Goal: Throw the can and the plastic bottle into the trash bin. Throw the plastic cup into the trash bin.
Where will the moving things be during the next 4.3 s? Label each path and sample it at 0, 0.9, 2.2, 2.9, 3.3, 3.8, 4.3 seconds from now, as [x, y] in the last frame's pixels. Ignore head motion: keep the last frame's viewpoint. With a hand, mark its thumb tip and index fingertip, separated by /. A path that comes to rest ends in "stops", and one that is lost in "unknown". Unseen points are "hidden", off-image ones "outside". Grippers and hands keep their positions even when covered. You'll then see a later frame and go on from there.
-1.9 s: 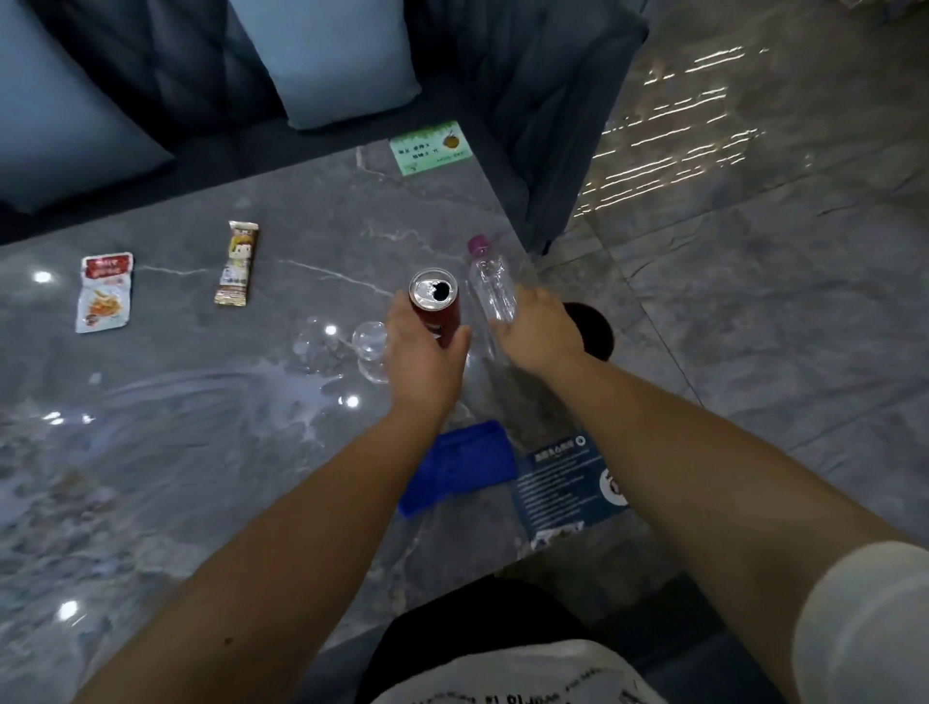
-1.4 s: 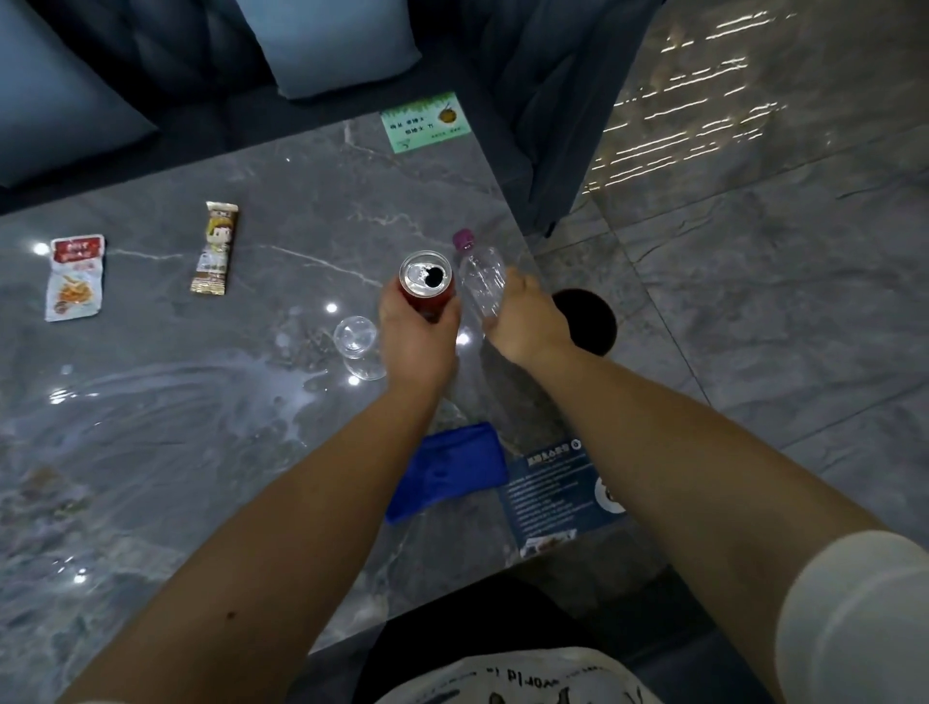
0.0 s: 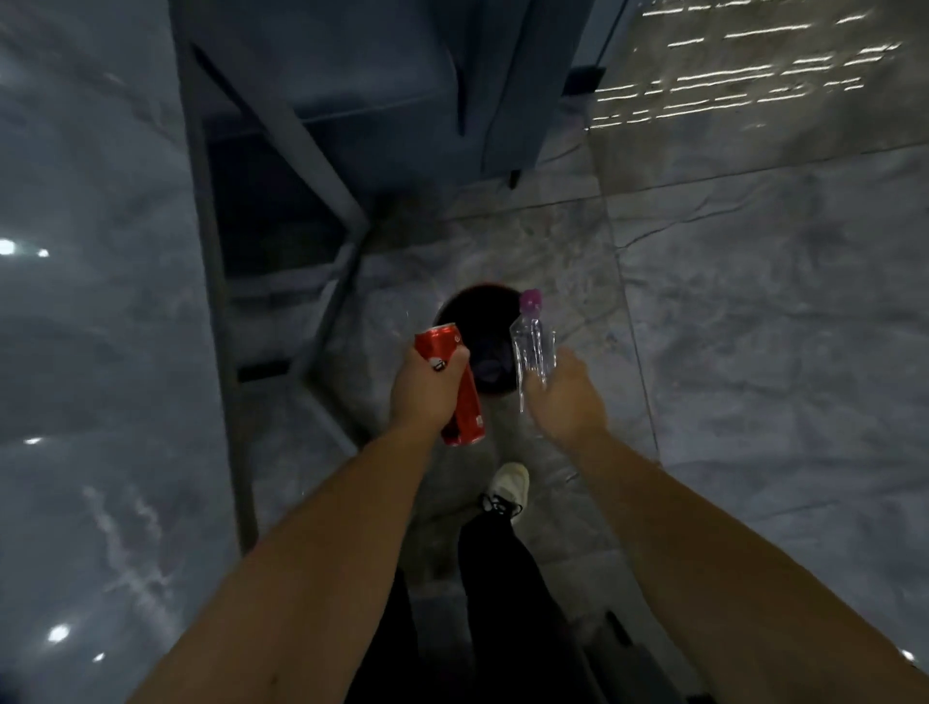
left hand: [463, 346]/[435, 350] [467, 360]/[443, 361] [463, 561]/[437, 537] outside outside outside outside
right hand: [529, 370]/[553, 354] [517, 467]/[532, 464] [571, 503]/[584, 505] outside outside outside outside

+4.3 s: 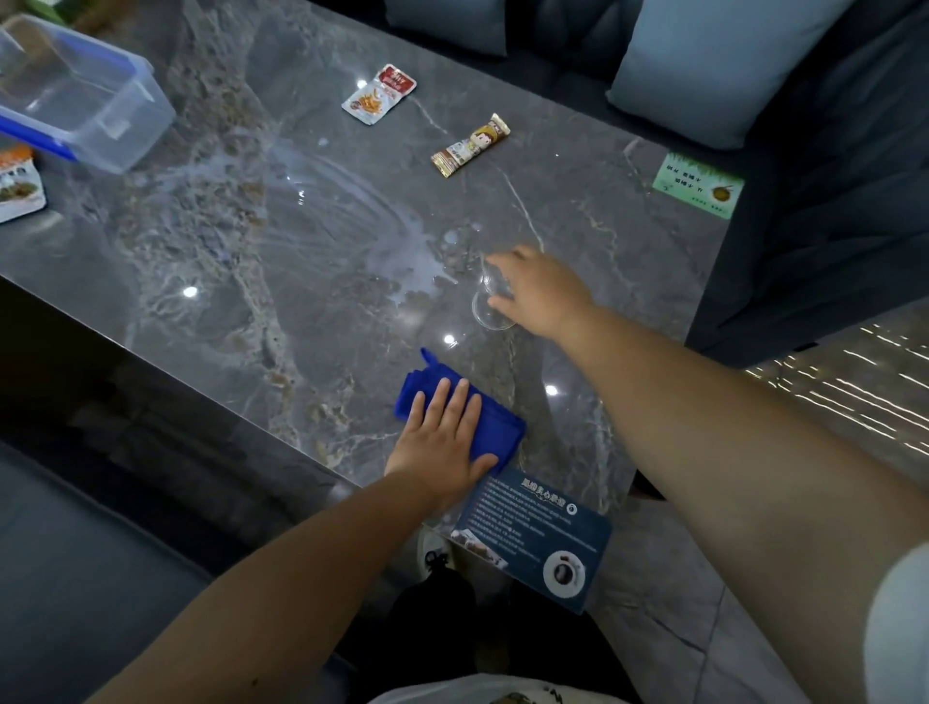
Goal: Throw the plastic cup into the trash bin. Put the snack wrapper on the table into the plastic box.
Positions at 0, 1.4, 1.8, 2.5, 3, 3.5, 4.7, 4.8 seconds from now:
left hand: [495, 449]/[472, 389] [491, 448]/[463, 391] [489, 435]/[474, 385] [383, 508]/[371, 468] [186, 555]/[183, 540] outside outside/[13, 173] [2, 189]/[22, 164]
right hand: [491, 293]/[490, 250] [761, 467]/[757, 474] [693, 459]/[692, 449] [493, 473]/[490, 442] [324, 459]/[315, 421] [164, 402]/[164, 364] [120, 209]/[148, 195] [124, 208]/[157, 194]

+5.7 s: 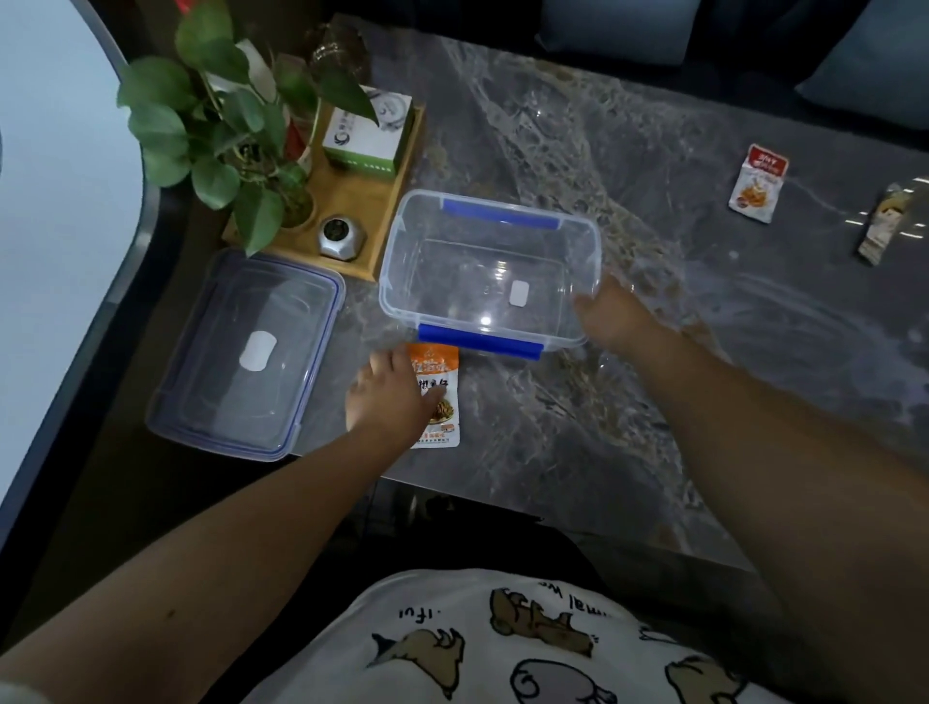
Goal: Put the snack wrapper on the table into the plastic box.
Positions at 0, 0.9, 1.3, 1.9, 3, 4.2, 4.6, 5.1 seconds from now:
orange and white snack packet: [434, 395] [430, 365] [461, 272] [456, 258] [430, 261] stops
gold snack bar with cartoon face: [885, 224] [885, 224] [885, 224] [885, 224] [885, 224] [885, 224] [890, 219] [879, 243]
left hand: [438, 386]/[398, 351] [426, 348]/[431, 330] [451, 261]/[447, 249] [505, 279]/[483, 290] [534, 296]/[523, 262] [771, 279]/[752, 254] [774, 223]/[758, 195] [776, 241]/[759, 208]
right hand: [574, 293]/[593, 288] [580, 301]/[598, 289] [582, 301]/[599, 288] [581, 300]/[594, 294] [611, 315]/[648, 281] [884, 309]/[899, 286] [879, 240]/[887, 215] [882, 256]/[877, 237]

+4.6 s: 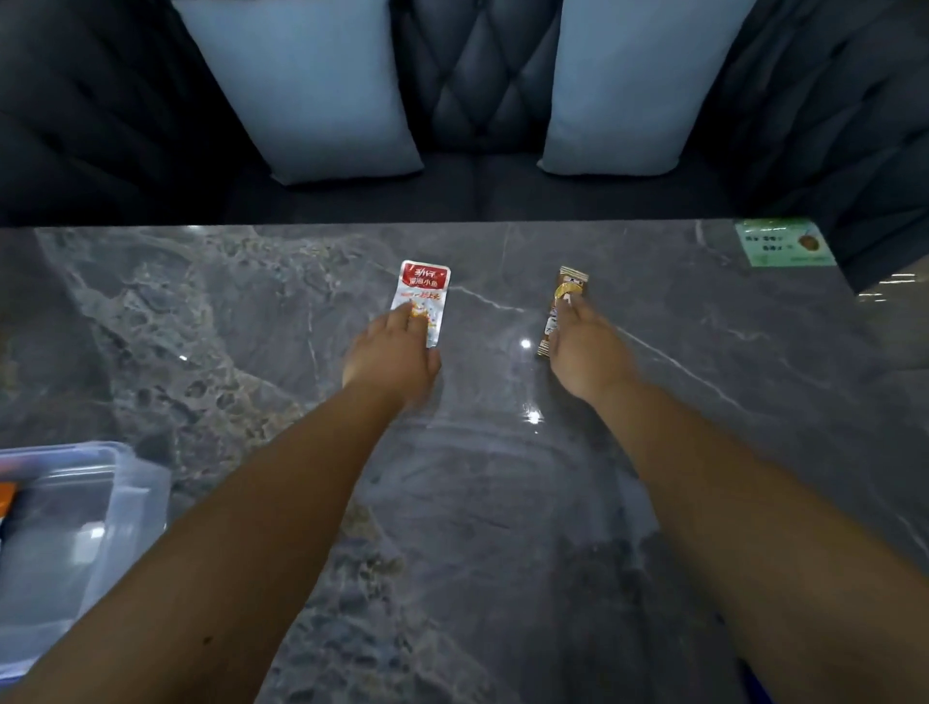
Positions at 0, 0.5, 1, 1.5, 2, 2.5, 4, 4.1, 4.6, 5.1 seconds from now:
red and white snack packet: [421, 300] [420, 320] [417, 332] [413, 356] [210, 521] outside [25, 556] [18, 559] outside outside
gold snack bar with cartoon face: [563, 308] [556, 339] [552, 353] [546, 352] [410, 463] [159, 563] [82, 553] [82, 555] [96, 528] [142, 527]
left hand: [432, 347]/[417, 316] [440, 368]/[422, 329] [421, 324]/[389, 318] [401, 337]/[391, 340] [190, 498]/[196, 507] outside [29, 533]/[18, 534] [24, 533]/[10, 535] outside outside
right hand: [555, 335]/[562, 302] [558, 355]/[553, 331] [547, 341]/[557, 338] [541, 335]/[536, 348] [388, 440]/[390, 456] [120, 556]/[122, 564] [31, 552]/[47, 546] [29, 553]/[49, 547] [60, 525]/[58, 523] [100, 528]/[117, 527]

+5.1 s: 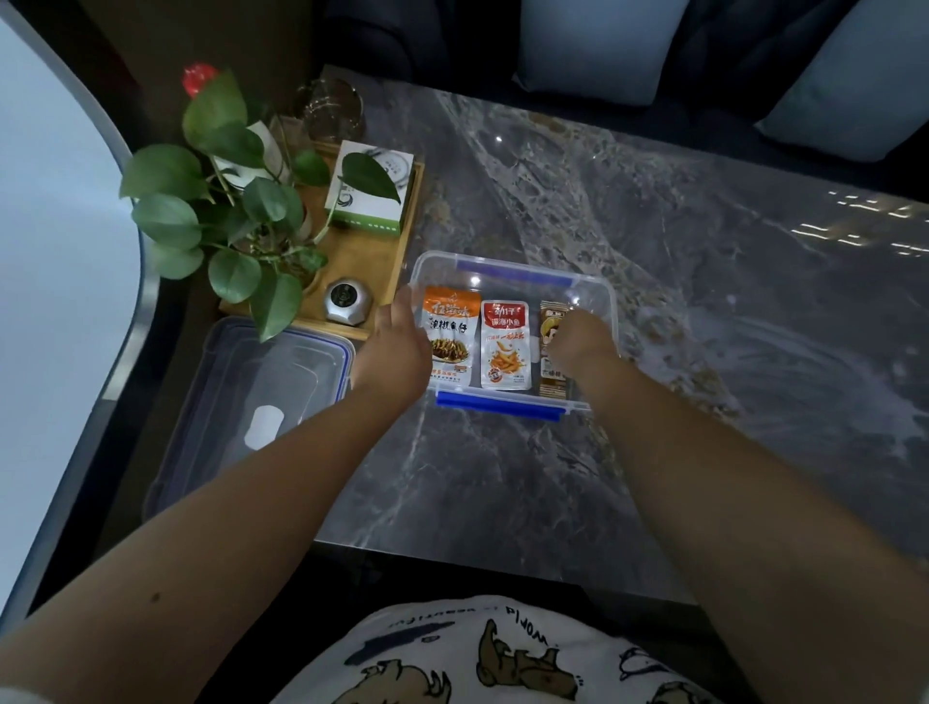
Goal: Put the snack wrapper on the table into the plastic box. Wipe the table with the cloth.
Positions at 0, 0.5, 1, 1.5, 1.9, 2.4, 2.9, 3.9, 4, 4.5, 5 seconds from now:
gold snack bar with cartoon face: [552, 348] [555, 328] [559, 344] stops
left hand: [418, 333]/[404, 290] [418, 334]/[407, 298] [418, 333]/[401, 285] [424, 333]/[405, 286] [431, 331]/[407, 285] [565, 395]/[567, 341] [718, 464]/[719, 419] outside/[889, 529] [909, 579]/[878, 526] [896, 576]/[877, 524] [902, 575]/[883, 521]
right hand: [558, 338]/[560, 341] [523, 333]/[532, 342] [483, 340]/[487, 343] [491, 335]/[499, 344] [514, 340]/[522, 343] [620, 408]/[632, 368] [786, 480]/[804, 441] outside outside outside outside

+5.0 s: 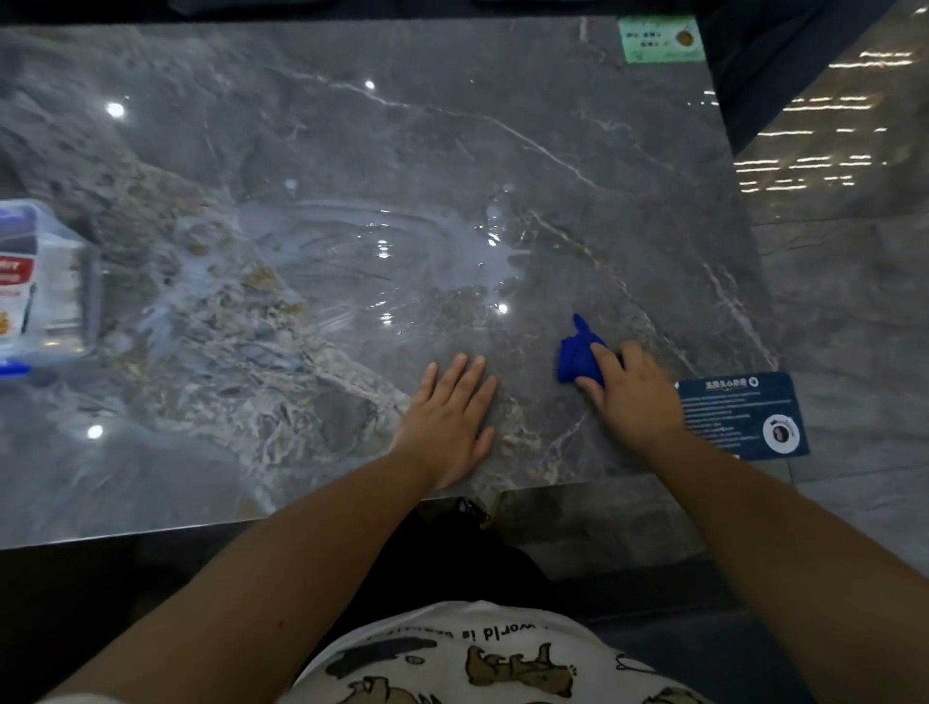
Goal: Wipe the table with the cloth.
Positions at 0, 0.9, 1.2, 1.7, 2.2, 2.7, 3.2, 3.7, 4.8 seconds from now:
blue cloth: [591, 360] [404, 365] [291, 272] [189, 165] [206, 225] [215, 320] [229, 402] [222, 438] [285, 209]
left hand: [489, 427]/[485, 378] [151, 427]/[158, 417] [30, 438]/outside [37, 437]/outside [36, 439]/outside [40, 442]/outside [37, 442]/outside [40, 423]/outside [53, 417]/outside
right hand: [584, 380]/[602, 350] [318, 356]/[319, 358] [195, 268]/[201, 274] [137, 177]/[143, 147] [137, 248]/[141, 213] [133, 352]/[136, 317] [147, 440]/[146, 402] [147, 460]/[152, 451] [229, 226]/[224, 195]

